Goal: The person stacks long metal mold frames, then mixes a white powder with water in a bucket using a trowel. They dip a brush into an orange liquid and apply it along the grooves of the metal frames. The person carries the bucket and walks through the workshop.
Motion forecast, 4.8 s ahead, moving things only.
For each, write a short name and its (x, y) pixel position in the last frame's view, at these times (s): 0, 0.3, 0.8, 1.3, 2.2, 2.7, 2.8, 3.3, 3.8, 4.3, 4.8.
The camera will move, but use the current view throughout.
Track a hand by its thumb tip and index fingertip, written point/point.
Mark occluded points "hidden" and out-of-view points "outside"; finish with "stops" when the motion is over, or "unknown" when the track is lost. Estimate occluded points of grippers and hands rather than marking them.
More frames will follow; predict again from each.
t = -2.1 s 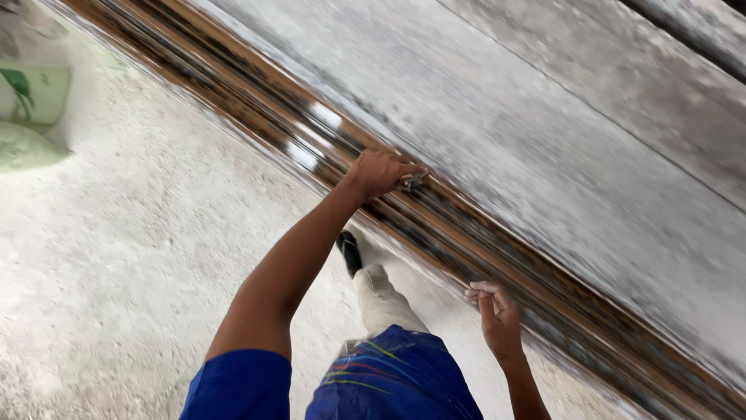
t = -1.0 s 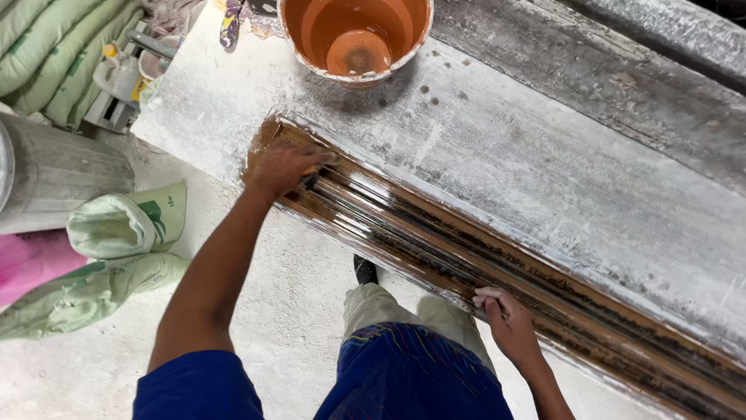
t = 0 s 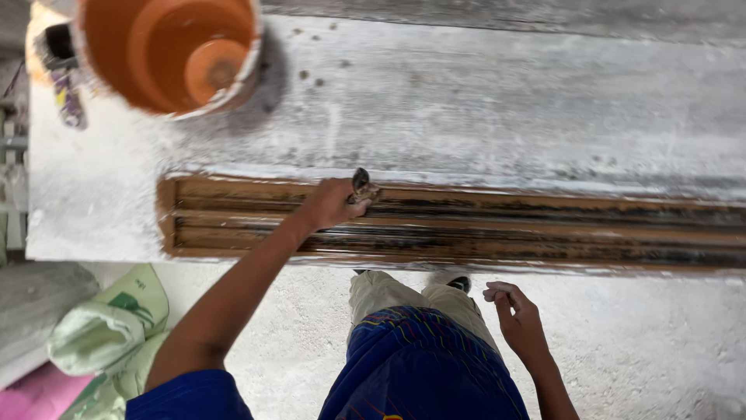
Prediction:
paintbrush with yellow bristles: (362, 189) (470, 198) (624, 220) outside outside outside outside outside (693, 213) (592, 222) (459, 225)
left hand: (369, 207)/(370, 195) (475, 211)/(470, 201) (631, 234)/(614, 223) outside/(740, 217) outside outside outside outside (698, 226)/(680, 211) (600, 234)/(580, 224) (464, 236)/(450, 233)
right hand: (498, 294)/(489, 287) (574, 320)/(566, 309) (718, 376)/(710, 364) outside outside outside outside outside outside (715, 248)/(699, 245) (552, 244)/(539, 244)

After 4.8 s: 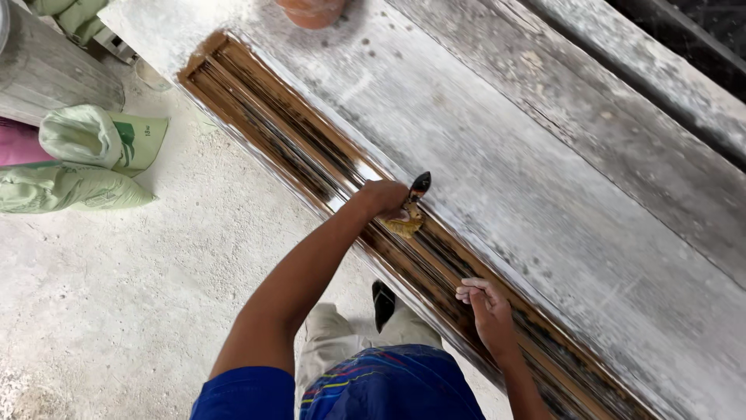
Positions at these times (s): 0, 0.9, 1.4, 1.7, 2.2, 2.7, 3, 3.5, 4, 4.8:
paintbrush with yellow bristles: (409, 210) (238, 8) (242, 18) (235, 1) (232, 9) (219, 35) (205, 29) outside outside outside
orange plastic bucket: (312, 10) (312, 10) (312, 10) (312, 10) (312, 10) (312, 10) (312, 10) (312, 10) (334, 2) outside
left hand: (405, 222)/(397, 212) (249, 46)/(239, 31) (246, 41)/(249, 39) (246, 40)/(237, 31) (236, 33)/(255, 22) (233, 79)/(250, 57) (224, 73)/(233, 58) outside/(225, 7) outside outside
right hand: (474, 290)/(464, 284) (382, 223)/(389, 220) (379, 214)/(388, 213) (381, 214)/(387, 210) (392, 195)/(397, 192) (396, 168)/(401, 168) (391, 163)/(397, 165) (360, 53)/(386, 68) (349, 68)/(353, 73) (318, 82)/(334, 87)

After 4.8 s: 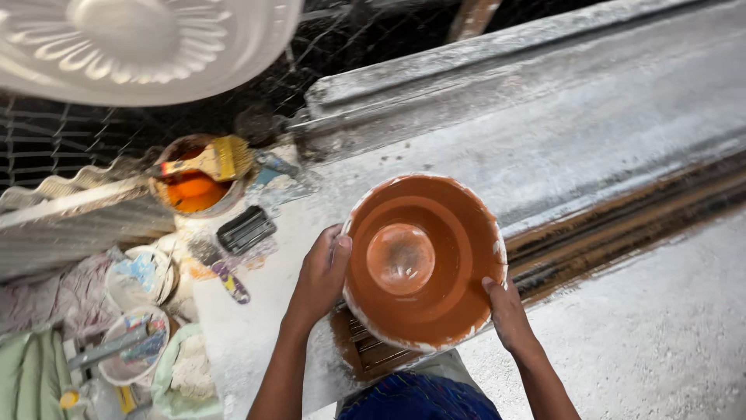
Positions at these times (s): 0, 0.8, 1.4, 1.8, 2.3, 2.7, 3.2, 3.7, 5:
orange plastic bucket: (423, 262) outside outside outside outside outside outside outside outside
left hand: (342, 240)/(343, 227) outside/(719, 264) outside outside outside outside outside outside outside
right hand: (487, 279)/(474, 268) outside outside outside outside outside outside outside outside

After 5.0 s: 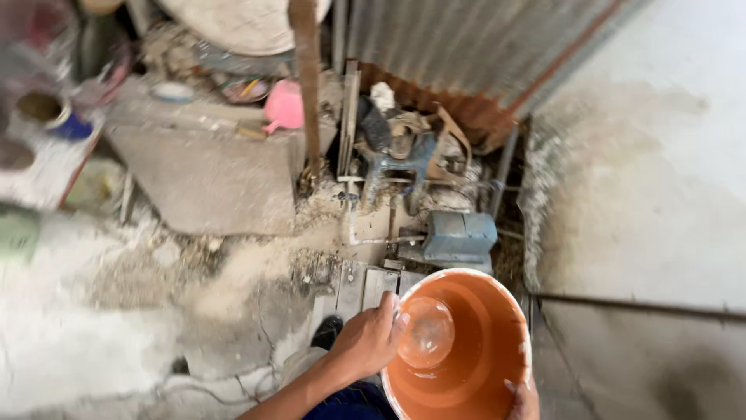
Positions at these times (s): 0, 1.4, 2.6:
orange plastic bucket: (456, 346) (392, 295) (284, 282)
left hand: (405, 317)/(392, 304) (376, 303)/(368, 297) (281, 133)/(295, 107)
right hand: (508, 380)/(518, 343) (437, 304)/(439, 303) (359, 239)/(352, 231)

